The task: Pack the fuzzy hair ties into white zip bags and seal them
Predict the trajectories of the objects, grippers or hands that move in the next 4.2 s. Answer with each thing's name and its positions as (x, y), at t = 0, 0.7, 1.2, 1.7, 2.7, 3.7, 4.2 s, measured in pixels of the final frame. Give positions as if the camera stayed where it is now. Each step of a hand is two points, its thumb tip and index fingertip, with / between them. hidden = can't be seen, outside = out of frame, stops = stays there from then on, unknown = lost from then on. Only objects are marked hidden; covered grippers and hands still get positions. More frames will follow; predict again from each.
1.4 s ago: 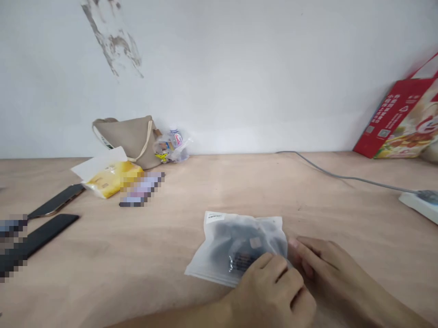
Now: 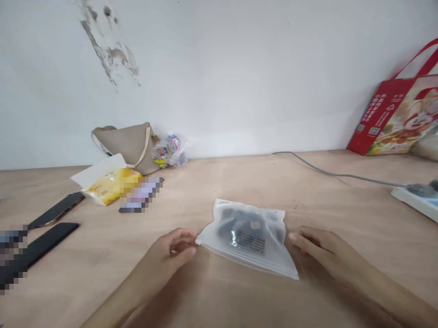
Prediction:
translucent white zip bag: (248, 238) (258, 221) (254, 230) (255, 235) (246, 181) (275, 216) (252, 202)
bunch of fuzzy hair ties: (246, 234) (259, 216) (258, 236) (257, 251) (256, 285) stops
left hand: (198, 245)/(199, 239) (224, 211)/(221, 219) (226, 226)/(231, 228) (215, 226)/(223, 239) (214, 184)/(225, 183) (224, 207)/(242, 212) (215, 202)/(224, 199)
right hand: (289, 236)/(304, 257) (302, 213)/(296, 220) (293, 224)/(279, 238) unknown

